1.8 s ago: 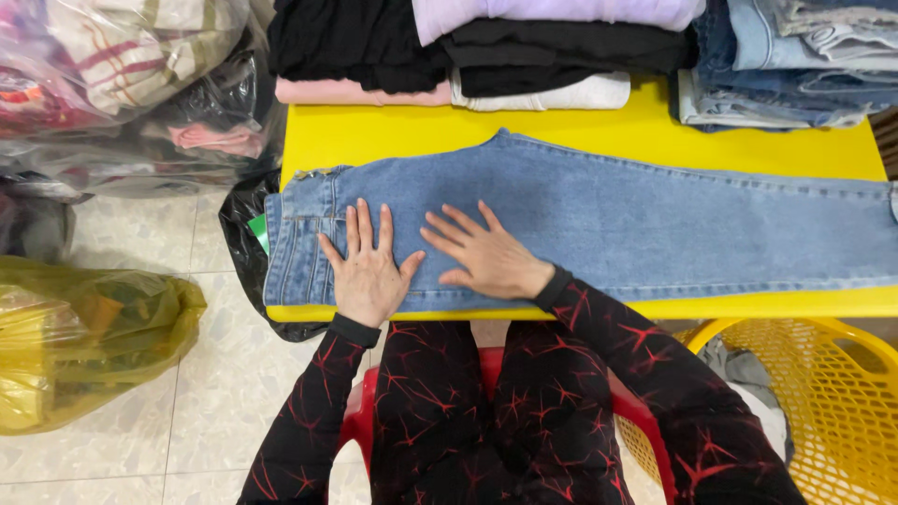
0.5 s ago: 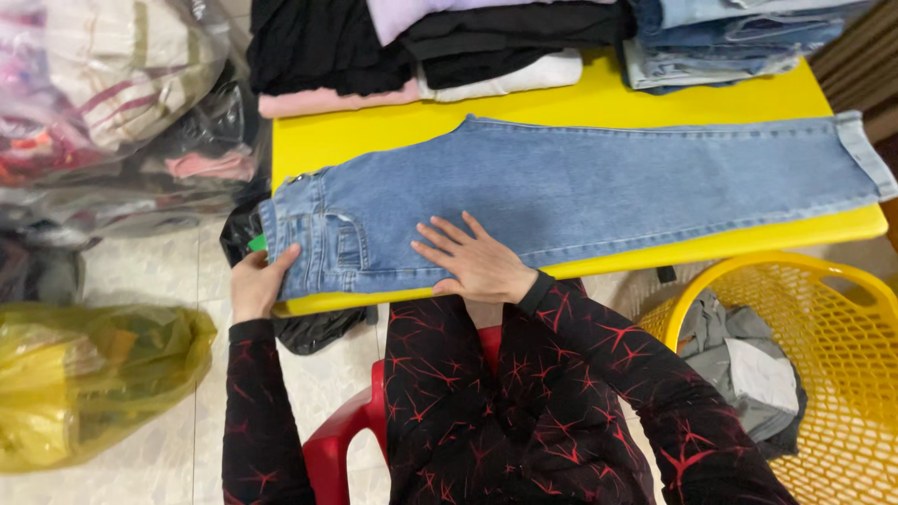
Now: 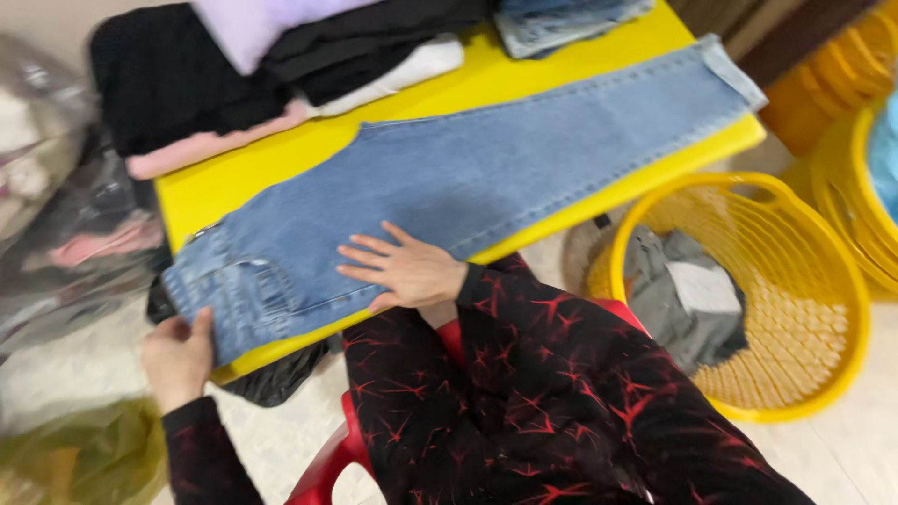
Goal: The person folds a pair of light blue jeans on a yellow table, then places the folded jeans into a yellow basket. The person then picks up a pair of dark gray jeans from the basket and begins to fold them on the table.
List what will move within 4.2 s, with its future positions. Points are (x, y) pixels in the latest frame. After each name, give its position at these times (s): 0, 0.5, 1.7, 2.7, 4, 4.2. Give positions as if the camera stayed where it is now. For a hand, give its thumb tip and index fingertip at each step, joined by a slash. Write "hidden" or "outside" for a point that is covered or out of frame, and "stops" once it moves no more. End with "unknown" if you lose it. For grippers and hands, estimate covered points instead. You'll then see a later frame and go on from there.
light blue jeans: (456, 189) (444, 200) (441, 232) (447, 209) (459, 203) (452, 201)
left hand: (206, 314)/(188, 330) (187, 327)/(182, 317) (390, 250)/(373, 226) (328, 215)/(286, 190) (336, 195)/(334, 186) (334, 187)/(328, 178)
right hand: (374, 314)/(342, 268) (366, 320)/(341, 271) (506, 191)/(502, 157) (570, 161)/(586, 137) (578, 110)/(587, 83) (467, 203)/(452, 161)

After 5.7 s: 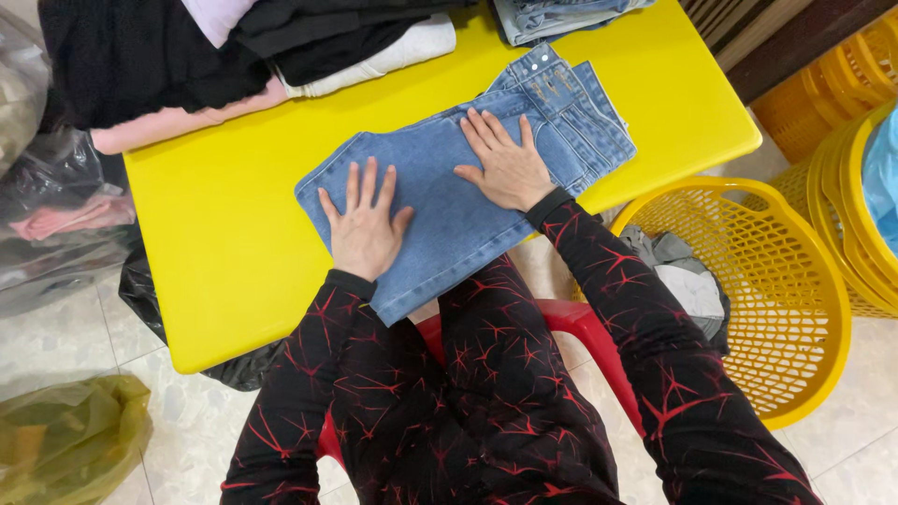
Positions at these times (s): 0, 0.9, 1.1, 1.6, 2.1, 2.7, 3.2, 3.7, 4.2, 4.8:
left hand: (409, 213)/(388, 169) (357, 208)/(345, 170) (348, 206)/(334, 170) (369, 203)/(348, 166) (450, 197)/(431, 154) (445, 207)/(418, 164) (444, 208)/(417, 166) (446, 206)/(419, 162) (445, 210)/(417, 168) (602, 135)/(591, 89)
right hand: (458, 170)/(467, 119) (376, 272)/(364, 219) (379, 293)/(355, 245) (423, 274)/(407, 253) (460, 168)/(468, 114) (468, 171)/(483, 117) (519, 162)/(532, 108) (571, 144)/(593, 93) (593, 155)/(609, 108) (607, 144)/(648, 114)

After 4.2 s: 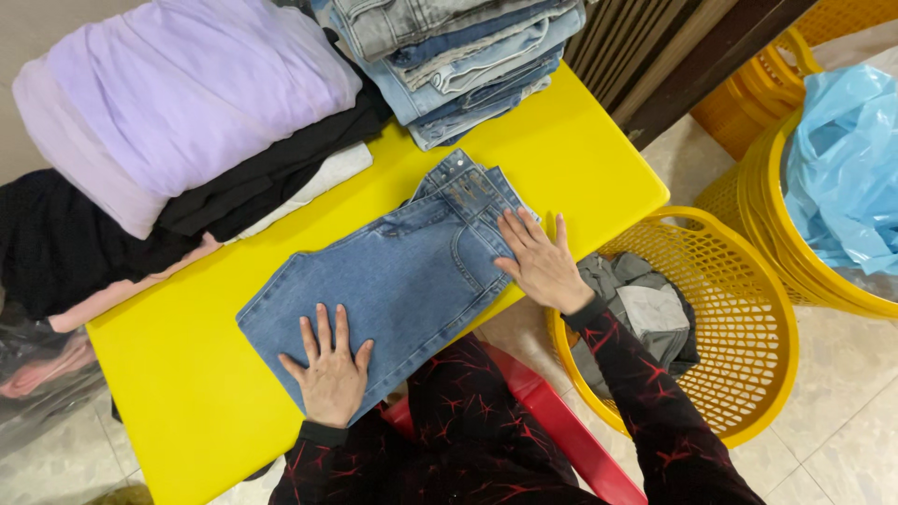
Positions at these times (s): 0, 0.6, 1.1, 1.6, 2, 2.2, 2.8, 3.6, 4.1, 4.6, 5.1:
light blue jeans: (390, 285) (390, 285) (378, 282) (364, 304) (342, 323) stops
left hand: (370, 340)/(338, 306) (500, 243)/(483, 202) (477, 231)/(471, 215) (325, 317)/(311, 293) (298, 340)/(270, 325) (273, 350)/(235, 330) (270, 355)/(219, 329) (311, 336)/(278, 303) (314, 338)/(281, 306) (326, 371)/(299, 333) (340, 462)/(295, 394)
right hand: (495, 264)/(502, 219) (509, 247)/(540, 213) (507, 233)/(526, 215) (366, 397)/(335, 364) (391, 382)/(352, 343) (380, 386)/(340, 356) (361, 412)/(338, 365) (319, 336)/(300, 291) (352, 355)/(320, 308) (397, 396)/(379, 336) (345, 427)/(315, 394)

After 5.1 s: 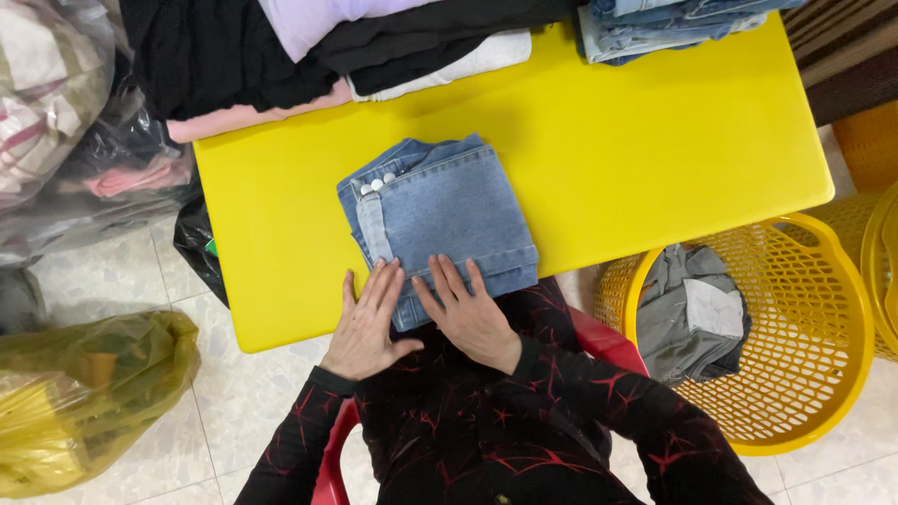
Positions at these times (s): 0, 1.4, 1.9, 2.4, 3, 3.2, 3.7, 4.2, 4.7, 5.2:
light blue jeans: (442, 224) (442, 224) (442, 224) (489, 189) (488, 191) (493, 203) (479, 206) (472, 223) (646, 10) outside
left hand: (418, 347)/(397, 269) (483, 244)/(475, 204) (464, 188)/(455, 140) (441, 176)/(405, 144) (379, 195)/(356, 154) (390, 207)/(356, 175) (444, 271)/(410, 236) (427, 271)/(416, 240) (511, 148)/(491, 68) outside
right hand: (434, 317)/(419, 276) (491, 219)/(492, 169) (490, 197)/(491, 148) (530, 224)/(555, 179) (488, 295)/(510, 264) (484, 287)/(488, 262) (531, 188)/(551, 173) (541, 196)/(534, 193) outside outside

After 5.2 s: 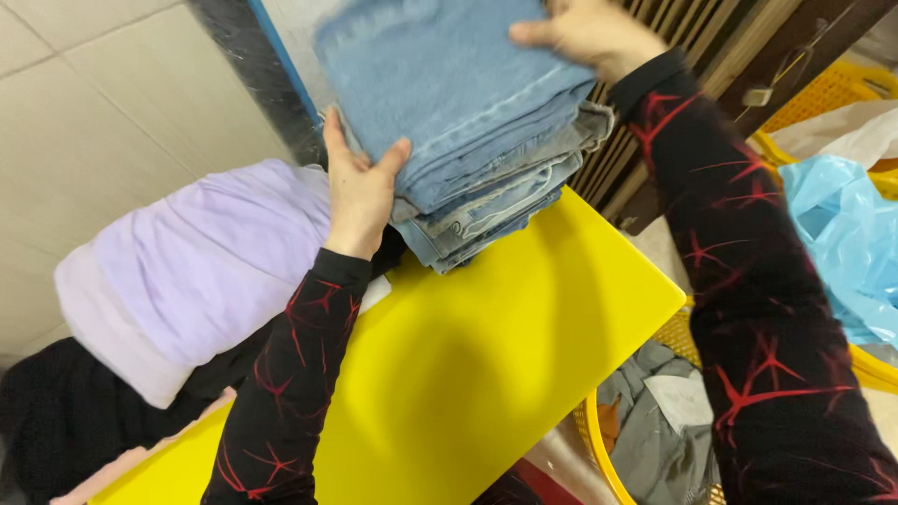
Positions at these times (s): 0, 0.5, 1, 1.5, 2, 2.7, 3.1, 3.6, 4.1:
light blue jeans: (449, 84) (450, 146) hidden hidden hidden hidden hidden hidden hidden
dark gray jeans: (662, 428) (662, 428) (662, 428) (669, 400) (668, 401) (674, 440) (573, 469) (393, 491) (414, 500)
left hand: (403, 140)/(337, 103) (430, 283)/(405, 272) (688, 463)/(693, 458) (680, 477)/(685, 459) (661, 467)/(661, 445) (643, 442)/(654, 432) (509, 479)/(504, 468) outside outside
right hand: (509, 35)/outside (650, 184)/(655, 167) (708, 480)/(710, 475) (664, 457)/(671, 446) (672, 455)/(670, 445) (732, 489)/(741, 450) (646, 481)/(637, 417) (569, 486)/(586, 426) (581, 474)/(581, 465)

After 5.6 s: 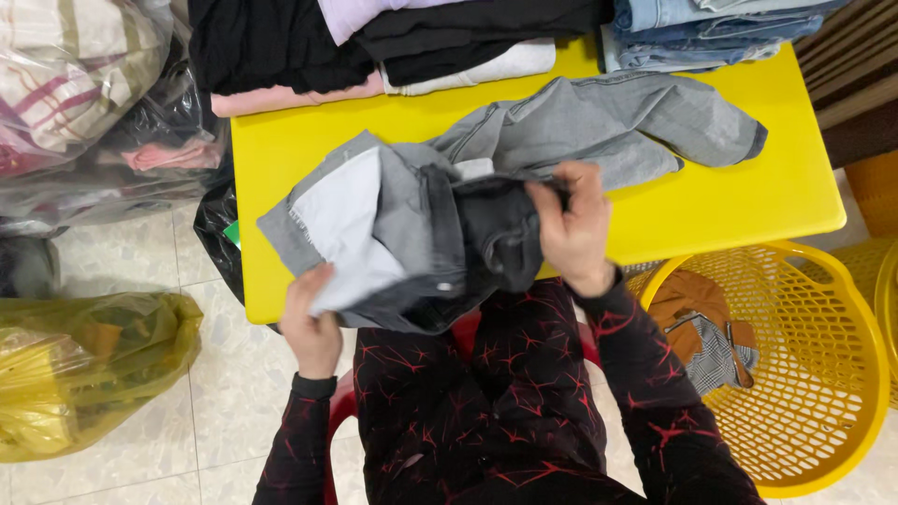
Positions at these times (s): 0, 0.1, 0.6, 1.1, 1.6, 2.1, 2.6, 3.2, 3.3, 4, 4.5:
dark gray jeans: (449, 210) (451, 217) (445, 227) (448, 242) (453, 251) (480, 265) (476, 273) (476, 287) (477, 288) (492, 266) (485, 254)
left hand: (324, 300)/(323, 275) (284, 289)/(294, 271) (314, 260)/(301, 253) (341, 284)/(316, 274) (316, 327)/(333, 305) (359, 337)/(331, 312) (336, 319)/(350, 307) (314, 282)/(297, 276) (346, 321)/(305, 313) (388, 331)/(370, 323) (392, 333)/(375, 313)
right hand: (534, 192)/(550, 183) (554, 168)/(572, 157) (543, 201)/(578, 159) (514, 287)/(544, 258) (559, 227)/(553, 212) (582, 213)/(578, 208) (583, 231)/(582, 223) (513, 294)/(533, 267) (504, 286)/(521, 264) (566, 219)/(554, 227) (559, 202)/(576, 207)

